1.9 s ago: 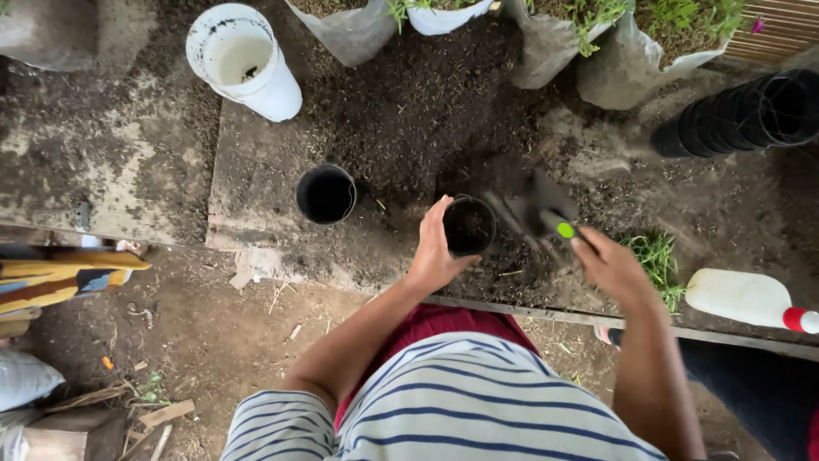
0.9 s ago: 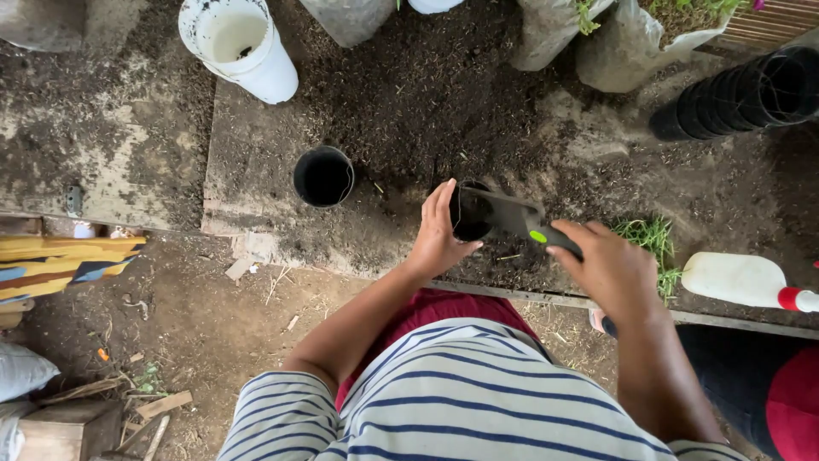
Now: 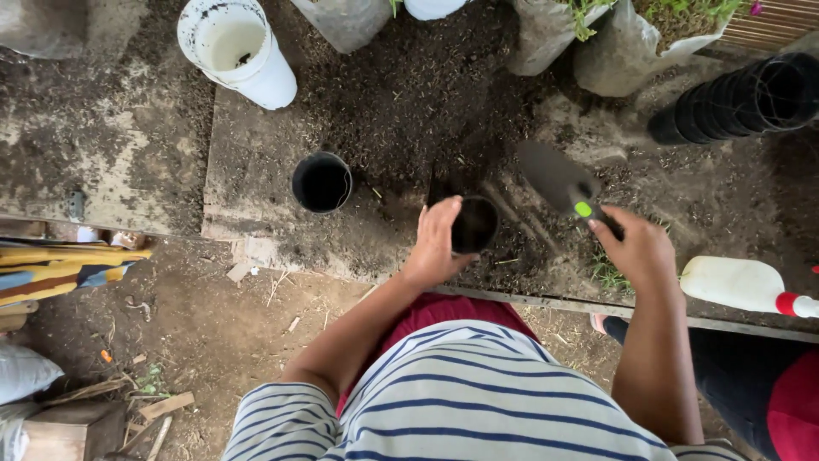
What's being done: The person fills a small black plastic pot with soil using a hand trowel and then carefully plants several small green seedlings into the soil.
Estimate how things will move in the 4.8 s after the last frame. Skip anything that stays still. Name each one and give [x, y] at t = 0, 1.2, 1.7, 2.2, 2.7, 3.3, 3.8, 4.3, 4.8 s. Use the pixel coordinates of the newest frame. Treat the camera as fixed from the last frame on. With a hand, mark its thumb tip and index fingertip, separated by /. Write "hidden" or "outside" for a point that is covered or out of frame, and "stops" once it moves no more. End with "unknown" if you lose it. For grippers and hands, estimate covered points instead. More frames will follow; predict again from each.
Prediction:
small black plastic pot with wire hanger: [472, 224] [466, 218] [468, 217] [469, 216] [471, 207] [468, 207] [466, 213] [456, 228] [456, 216]
black hand trowel with green accents: [576, 201] [539, 247] [529, 241] [528, 229] [533, 217] [571, 276] [534, 260] [505, 179] [513, 185]
left hand: [478, 252]/[455, 200] [458, 252]/[435, 199] [459, 250]/[435, 197] [459, 248]/[435, 194] [460, 236]/[426, 178] [465, 246]/[446, 183] [465, 247]/[459, 184] [458, 263]/[448, 194] [457, 250]/[443, 182]
right hand: [593, 226]/[601, 207] [577, 265]/[568, 255] [565, 265]/[556, 239] [565, 262]/[555, 233] [563, 242]/[558, 221] [585, 311]/[588, 294] [540, 286]/[550, 283] [506, 196]/[528, 193] [559, 249]/[562, 232]

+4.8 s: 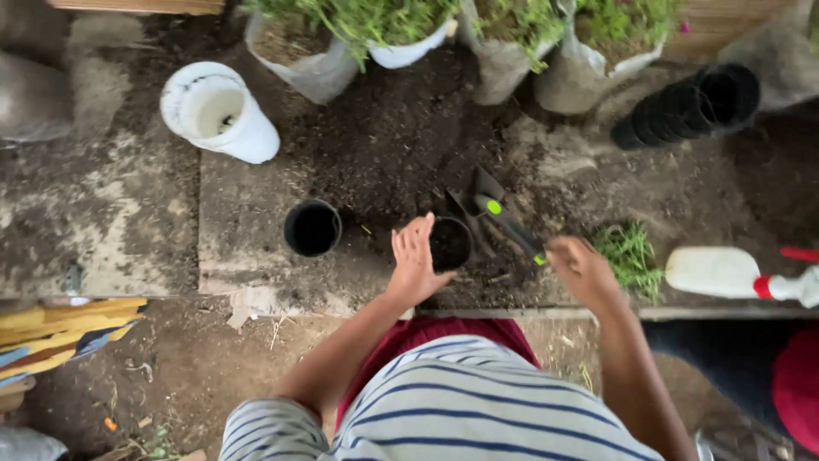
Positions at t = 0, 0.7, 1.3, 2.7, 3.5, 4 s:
white spray bottle with red trigger: [726, 275] [732, 279] [745, 257] [556, 298] [551, 299] [544, 310]
left hand: [452, 275]/[430, 213] [456, 277]/[430, 216] [440, 266]/[389, 228] [436, 256]/[410, 206] stops
right hand: [548, 263]/[549, 246] [748, 271]/[792, 260] [752, 250]/[755, 237] [518, 289]/[518, 280] [514, 275]/[518, 254] [506, 291]/[512, 271]

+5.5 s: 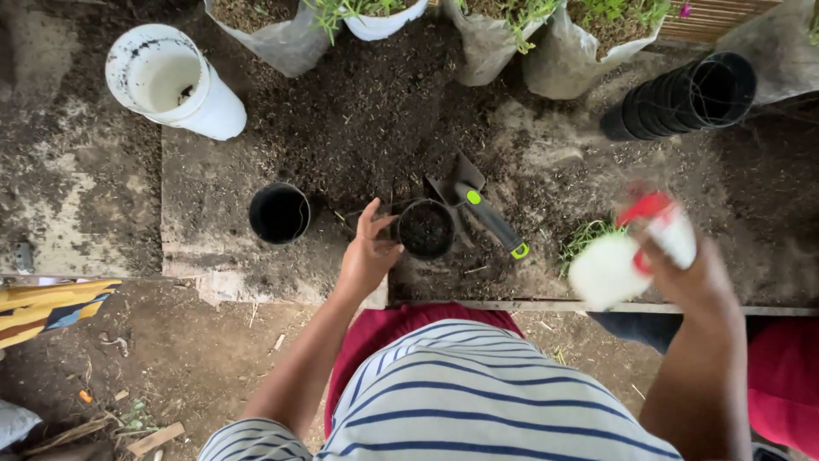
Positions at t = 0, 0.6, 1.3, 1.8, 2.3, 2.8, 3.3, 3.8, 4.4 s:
white spray bottle with red trigger: [624, 265] [577, 152] stops
small green seedling: hidden hidden hidden hidden [613, 211] [512, 251] [471, 245] [463, 236] [451, 232]
left hand: [400, 248]/[374, 199] [399, 246]/[375, 201] [403, 250]/[384, 206] [400, 254]/[381, 214] [404, 246]/[397, 212] [410, 246]/[408, 212] stops
right hand: [637, 242]/[642, 235] [584, 166]/[611, 135] [597, 226]/[590, 222] [598, 231]/[590, 226] [627, 221]/[621, 213] [537, 245]/[527, 234] [491, 240]/[481, 230] [480, 227]/[471, 217] [472, 232]/[464, 224]

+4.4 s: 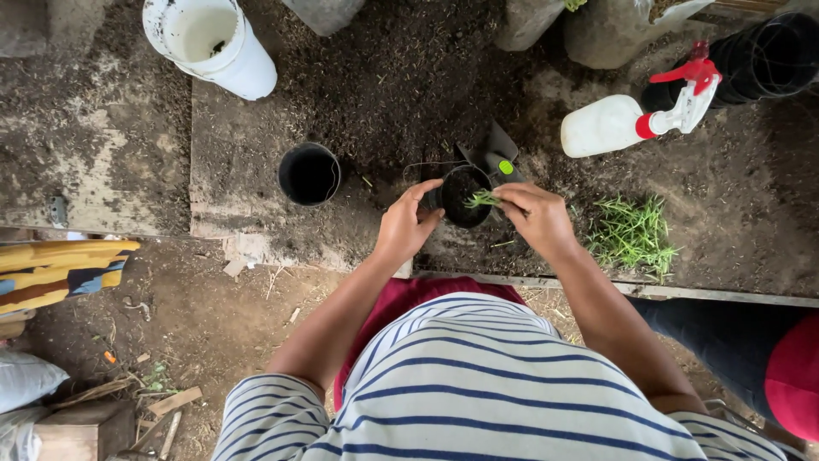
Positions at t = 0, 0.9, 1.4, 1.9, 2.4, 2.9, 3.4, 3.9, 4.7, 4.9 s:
small green seedling: [482, 199] [453, 193] [450, 189] [450, 192] [438, 189] stops
left hand: [441, 211]/[440, 180] [438, 210]/[437, 179] [437, 210]/[437, 180] [434, 208]/[433, 177] [431, 212]/[425, 184] [431, 215]/[422, 185] [436, 210]/[420, 174] [432, 208]/[430, 182] [432, 227]/[420, 201] [430, 227]/[420, 201]
right hand: [502, 201]/[495, 193] [482, 191]/[473, 188] [476, 189]/[470, 188] [485, 187]/[475, 184] [619, 212]/[616, 202] [618, 200]/[620, 187] [503, 239]/[489, 229] [443, 248]/[435, 243] [480, 214]/[483, 204] [479, 217]/[478, 207]

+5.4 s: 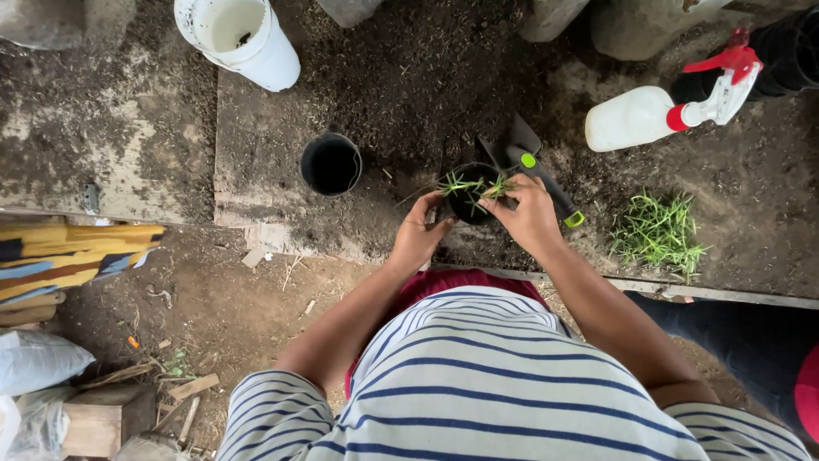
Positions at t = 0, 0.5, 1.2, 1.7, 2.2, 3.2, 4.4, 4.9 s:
black hand trowel with green accents: [527, 160] [527, 160] [527, 160] [527, 160] [527, 160] [587, 141] [606, 212] [593, 227]
small green seedling: [495, 190] [489, 191] [477, 196] [488, 195] stops
left hand: [452, 220]/[442, 192] [452, 218]/[443, 191] [450, 218]/[442, 193] [451, 238]/[437, 197] [455, 238]/[434, 197] [458, 217]/[438, 191] [454, 213]/[441, 184] [455, 215]/[451, 175]
right hand: [487, 199]/[490, 198] [481, 202]/[486, 203] [476, 202]/[485, 205] [479, 252]/[485, 216] [529, 199]/[531, 183] [622, 185]/[619, 159] [651, 247]/[642, 221] [640, 260]/[627, 231]

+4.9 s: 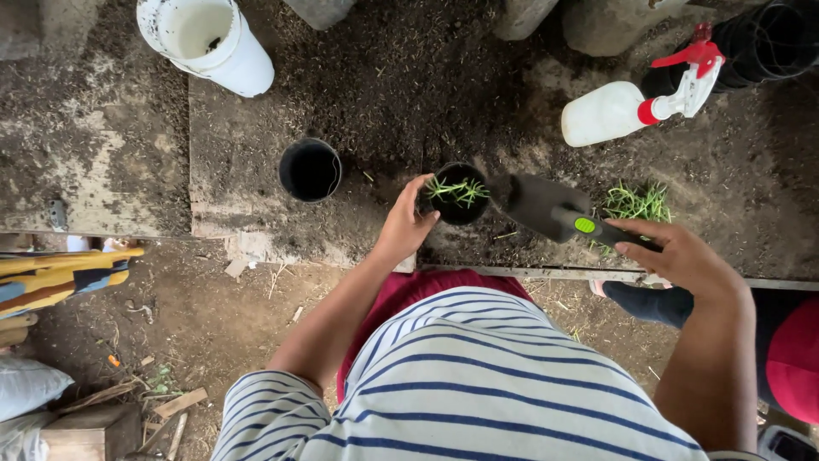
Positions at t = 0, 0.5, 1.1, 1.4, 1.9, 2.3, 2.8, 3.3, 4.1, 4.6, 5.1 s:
small black plastic pot with wire hanger: [459, 193] [460, 194] [455, 196] [455, 199] [462, 196] [465, 199] [477, 204] [480, 203] [479, 203] [476, 208] [470, 205]
black hand trowel with green accents: [572, 220] [557, 223] [570, 184] [539, 167] [552, 168] [572, 186] [574, 197] [575, 198] [547, 168] [518, 173] [522, 166]
left hand: [437, 214]/[431, 174] [439, 215]/[430, 176] [429, 211]/[426, 178] [425, 205]/[439, 172] [432, 198]/[448, 174] [432, 191]/[455, 192] [447, 184]/[465, 203] [449, 180]/[469, 200] [453, 224]/[446, 190] [452, 214]/[452, 186] [443, 200]/[447, 178]
right hand: [618, 250]/[605, 223] [609, 252]/[597, 225] [625, 221]/[619, 189] [580, 199]/[571, 176] [591, 206]/[586, 181] [617, 224]/[608, 200] [620, 228]/[608, 202] [627, 234]/[620, 201] [590, 196]/[590, 175] [560, 197]/[549, 180] [558, 191]/[556, 174]

